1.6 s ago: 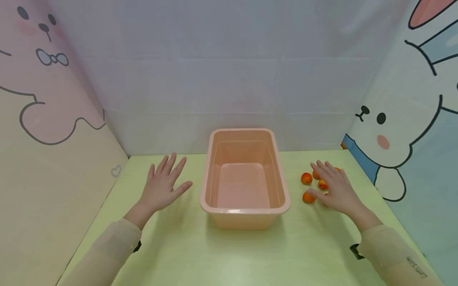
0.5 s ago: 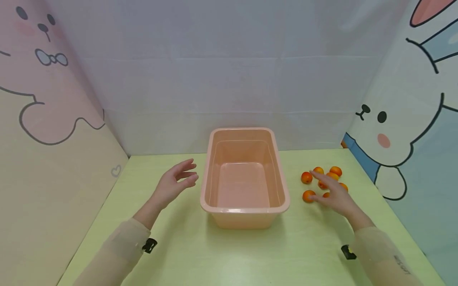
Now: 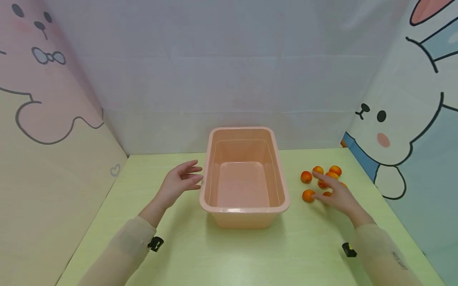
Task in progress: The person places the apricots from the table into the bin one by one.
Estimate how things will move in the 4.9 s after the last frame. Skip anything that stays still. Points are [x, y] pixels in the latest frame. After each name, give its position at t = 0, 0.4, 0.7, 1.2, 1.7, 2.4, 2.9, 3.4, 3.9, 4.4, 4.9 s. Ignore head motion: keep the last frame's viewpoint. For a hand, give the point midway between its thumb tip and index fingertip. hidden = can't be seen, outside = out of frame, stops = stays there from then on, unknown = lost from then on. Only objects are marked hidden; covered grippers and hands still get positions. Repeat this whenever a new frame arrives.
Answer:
red-orange apricot: [341, 188] [341, 188] [341, 188] [341, 188] [341, 188] [340, 189] [344, 188] [346, 178] [329, 157] [317, 145] [301, 132]
right hand: [311, 184] [325, 182] [336, 180] [343, 178] [341, 180] [340, 183] [342, 185] [344, 175] [328, 155] [317, 144] [300, 130]

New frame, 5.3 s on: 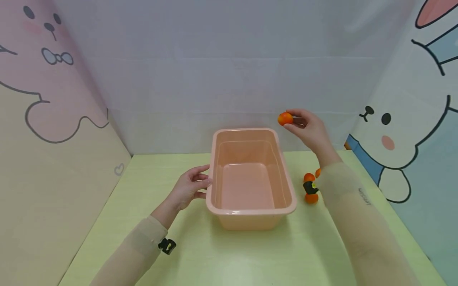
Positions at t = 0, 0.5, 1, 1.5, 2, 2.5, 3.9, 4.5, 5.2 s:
red-orange apricot: [286, 119] [258, 118] [245, 129] [240, 139] [236, 145] [234, 151] [237, 177] stops
right hand: [284, 119] [257, 117] [244, 131] [239, 141] [235, 149] [233, 155] [235, 155] [241, 130] [281, 125]

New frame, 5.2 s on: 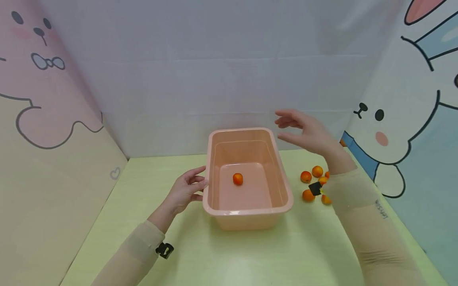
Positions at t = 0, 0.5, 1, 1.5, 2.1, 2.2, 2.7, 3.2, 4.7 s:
yellow-orange apricot: [327, 198] [327, 198] [327, 198] [327, 198] [328, 198] [328, 198] [332, 188] [320, 157] [233, 129]
right hand: [275, 125] [312, 155] [326, 183] [325, 191] [322, 196] [322, 197] [328, 187] [317, 156] [230, 129]

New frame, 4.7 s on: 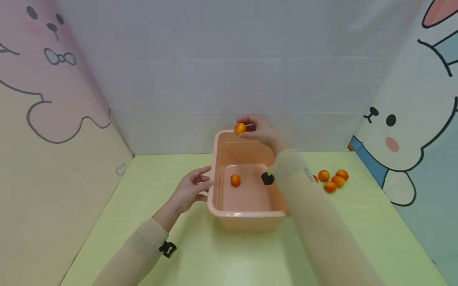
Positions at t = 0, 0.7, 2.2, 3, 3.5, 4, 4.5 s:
yellow-orange apricot: [240, 129] [237, 142] [239, 168] [231, 165] stops
right hand: [237, 130] [235, 144] [237, 169] [237, 165] [237, 148] [235, 129] [257, 122]

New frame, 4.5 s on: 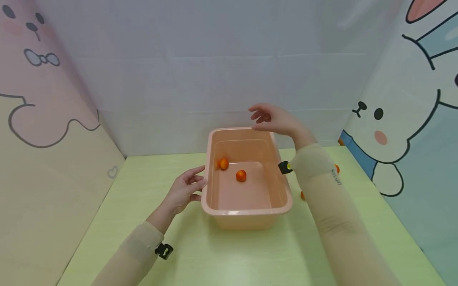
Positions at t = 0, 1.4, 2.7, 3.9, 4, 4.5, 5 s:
orange apricot: [305, 195] [305, 195] [309, 194] [297, 136] [291, 133] [255, 126] [231, 133]
right hand: [249, 120] [308, 180] [306, 192] [294, 136] [289, 132] [253, 126] [228, 134]

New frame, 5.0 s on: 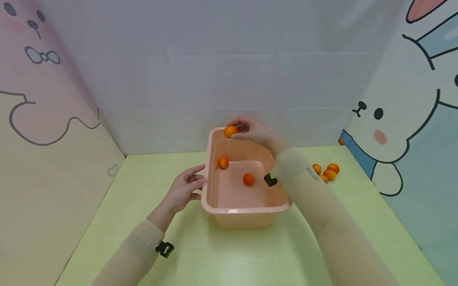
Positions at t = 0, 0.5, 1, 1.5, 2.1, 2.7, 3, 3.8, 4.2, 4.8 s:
orange apricot: [231, 132] [227, 147] [227, 155] [226, 163] [224, 169] [224, 172] [223, 172] [258, 163] stops
right hand: [228, 133] [226, 149] [223, 157] [222, 164] [222, 169] [220, 173] [219, 173] [221, 170] [222, 167] [232, 159]

